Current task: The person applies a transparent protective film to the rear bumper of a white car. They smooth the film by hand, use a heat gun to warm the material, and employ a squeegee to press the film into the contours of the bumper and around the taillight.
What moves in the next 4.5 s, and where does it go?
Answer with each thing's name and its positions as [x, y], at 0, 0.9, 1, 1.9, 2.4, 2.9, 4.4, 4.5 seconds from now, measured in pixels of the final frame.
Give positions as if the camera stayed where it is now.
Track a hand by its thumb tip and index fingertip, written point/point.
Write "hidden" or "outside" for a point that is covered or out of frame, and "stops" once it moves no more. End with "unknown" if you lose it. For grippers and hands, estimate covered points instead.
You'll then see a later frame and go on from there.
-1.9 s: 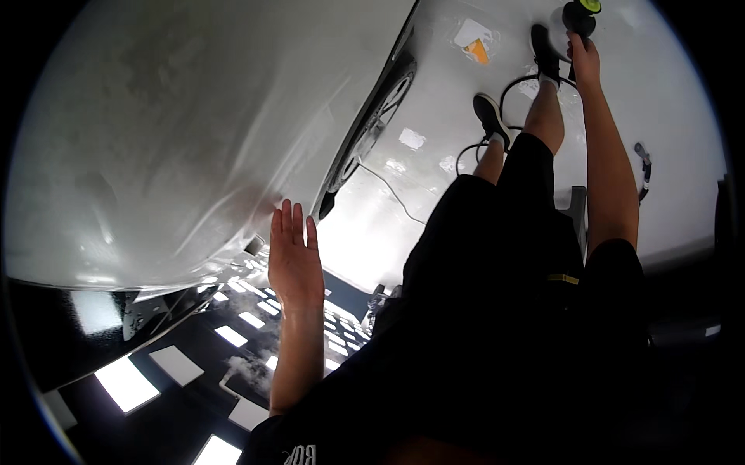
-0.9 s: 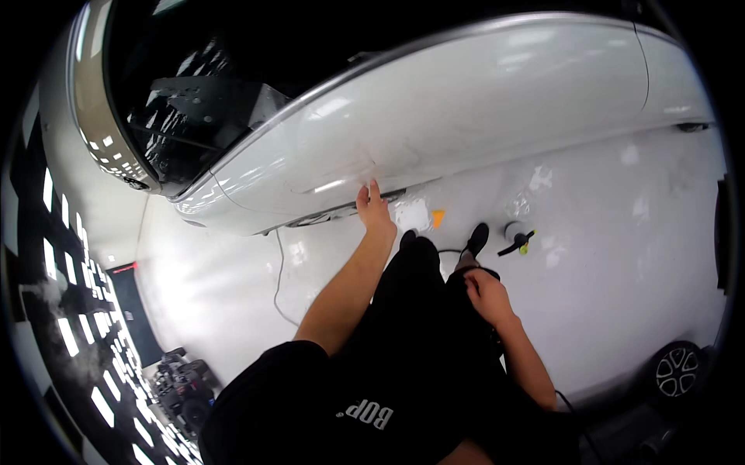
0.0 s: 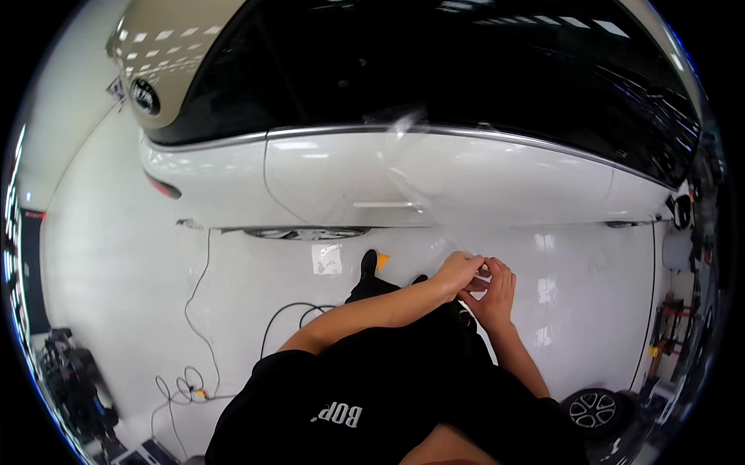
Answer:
transparent protective film sheet: [425, 192] [486, 184] [487, 195] [304, 318] [222, 285] [228, 199] [162, 182] [163, 182]
left hand: [481, 259]/[484, 269] [404, 73]/[410, 100] [393, 92]/[399, 109] [219, 280]/[222, 284] [158, 269]/[161, 271] [141, 167]/[145, 165] [144, 156]/[141, 150] [145, 156]/[142, 151]
right hand: [463, 285]/[486, 261] [504, 340]/[503, 335] [497, 355]/[495, 351] [382, 338]/[383, 335] [203, 252]/[203, 249] [253, 165]/[259, 161] [204, 203]/[207, 179] [204, 203]/[207, 179]

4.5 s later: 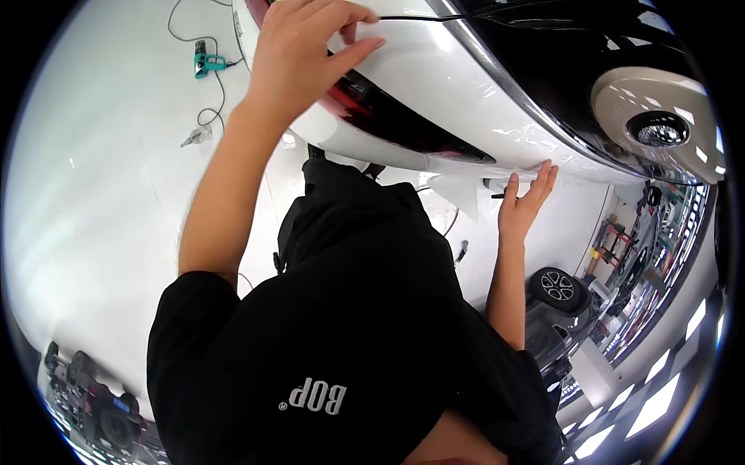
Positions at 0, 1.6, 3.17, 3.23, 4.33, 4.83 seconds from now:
transparent protective film sheet: [438, 128] [490, 157] [541, 167] [546, 175] [544, 168] [550, 166]
left hand: [360, 45]/[356, 28] [464, 167]/[445, 156] [485, 167]/[465, 146] [492, 166]/[502, 150] [534, 109]/[548, 105] [502, 145]/[512, 103]
right hand: [515, 175]/[548, 160] [527, 161]/[553, 142] [584, 160]/[595, 153] [585, 157]/[591, 156] [590, 153]/[593, 148] [598, 152]/[600, 155]

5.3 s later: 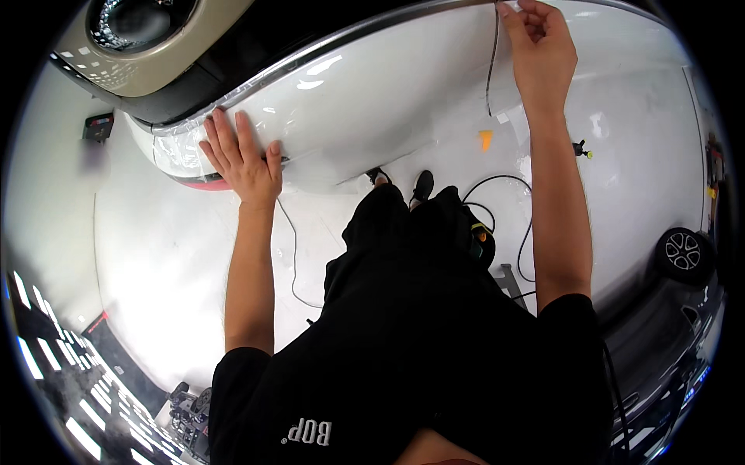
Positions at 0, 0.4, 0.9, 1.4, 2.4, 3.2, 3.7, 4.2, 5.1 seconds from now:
transparent protective film sheet: [355, 110] [325, 133] [306, 136] [235, 162] [238, 165] [253, 176] [272, 165] [243, 164] [276, 159]
left hand: [278, 141]/[240, 111] [293, 159]/[240, 122] [174, 178]/[164, 177] [171, 159]/[158, 153] [158, 147]/[153, 142] [181, 173]/[157, 144] unknown
right hand: [498, 16]/[514, 15] [435, 73]/[441, 26] [328, 177]/[293, 161] [296, 141]/[286, 109] [264, 153]/[261, 123] [327, 127]/[347, 97] [337, 125]/[355, 98] [314, 139]/[340, 103] [320, 138]/[339, 106]

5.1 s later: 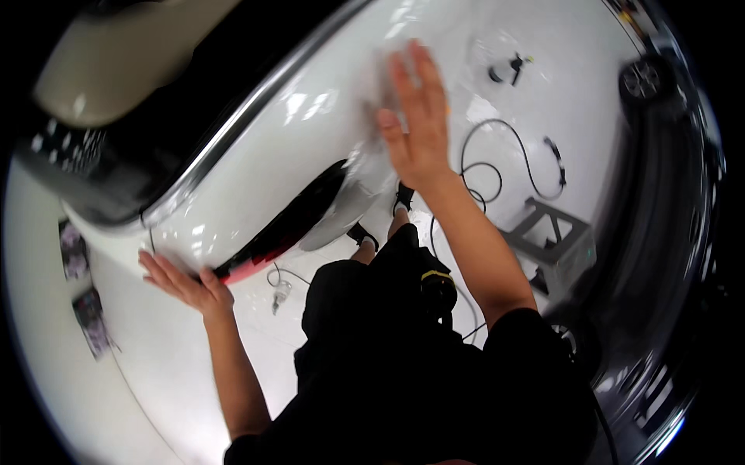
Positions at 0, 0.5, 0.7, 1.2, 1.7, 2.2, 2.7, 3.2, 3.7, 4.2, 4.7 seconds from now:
transparent protective film sheet: [338, 157] [361, 124] [359, 103] [359, 92] [353, 88] [364, 88] [372, 92] [360, 94] [397, 74] [395, 65] [393, 61]
left hand: [205, 269]/[157, 251] [188, 262]/[141, 241] [182, 263]/[131, 243] [192, 263]/[136, 234] [186, 267]/[126, 240] [200, 260]/[136, 238] [199, 259]/[142, 238] [198, 251]/[145, 227] [200, 259]/[144, 237] stops
right hand: [381, 107]/[394, 56] [451, 71]/[464, 63] [449, 66]/[464, 59] [451, 66]/[470, 57] [454, 60]/[466, 58] [448, 41]/[472, 17] [454, 39]/[477, 13] [433, 9]/outside outside outside outside

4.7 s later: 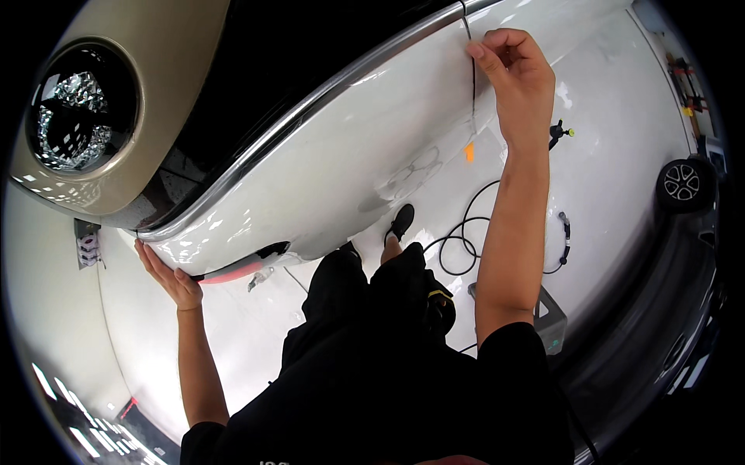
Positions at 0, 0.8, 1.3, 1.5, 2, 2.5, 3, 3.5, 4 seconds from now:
transparent protective film sheet: [332, 174] [319, 195] [270, 254] [265, 264] [249, 274] [253, 265] [254, 265] [256, 260] [236, 249]
left hand: [177, 272]/[145, 242] [178, 273]/[145, 245] [180, 261]/[148, 240] [184, 259]/[147, 239] [199, 264]/[149, 256] [187, 271]/[153, 246] [190, 272]/[154, 247] [192, 270]/[155, 246] [193, 273]/[158, 252]
right hand: [470, 50]/[478, 37] [450, 79]/[454, 56] [345, 228]/[332, 205] [345, 233]/[329, 205] [336, 227]/[317, 207] [327, 224]/[312, 203] [341, 221]/[328, 196] [343, 221]/[329, 193] [335, 224]/[324, 203]

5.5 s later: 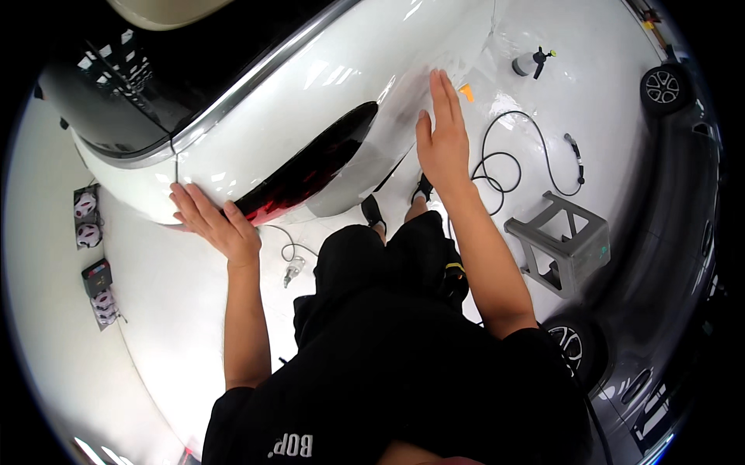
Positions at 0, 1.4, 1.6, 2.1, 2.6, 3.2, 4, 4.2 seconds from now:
transparent protective film sheet: [355, 122] [363, 88] [375, 82] [401, 53] [405, 41] [406, 57] [380, 54] [363, 51]
left hand: [230, 199]/[191, 180] [245, 180]/[199, 161] [244, 183]/[198, 164] [241, 190]/[189, 171] [241, 194]/[182, 179] [243, 186]/[185, 167] [209, 196]/[151, 191] [190, 205]/[137, 201]
right hand: [432, 106]/[440, 65] [426, 40]/[457, 13] [454, 29]/[486, 7] [460, 1]/outside outside outside [483, 75]/[479, 69] [477, 73]/[469, 72]

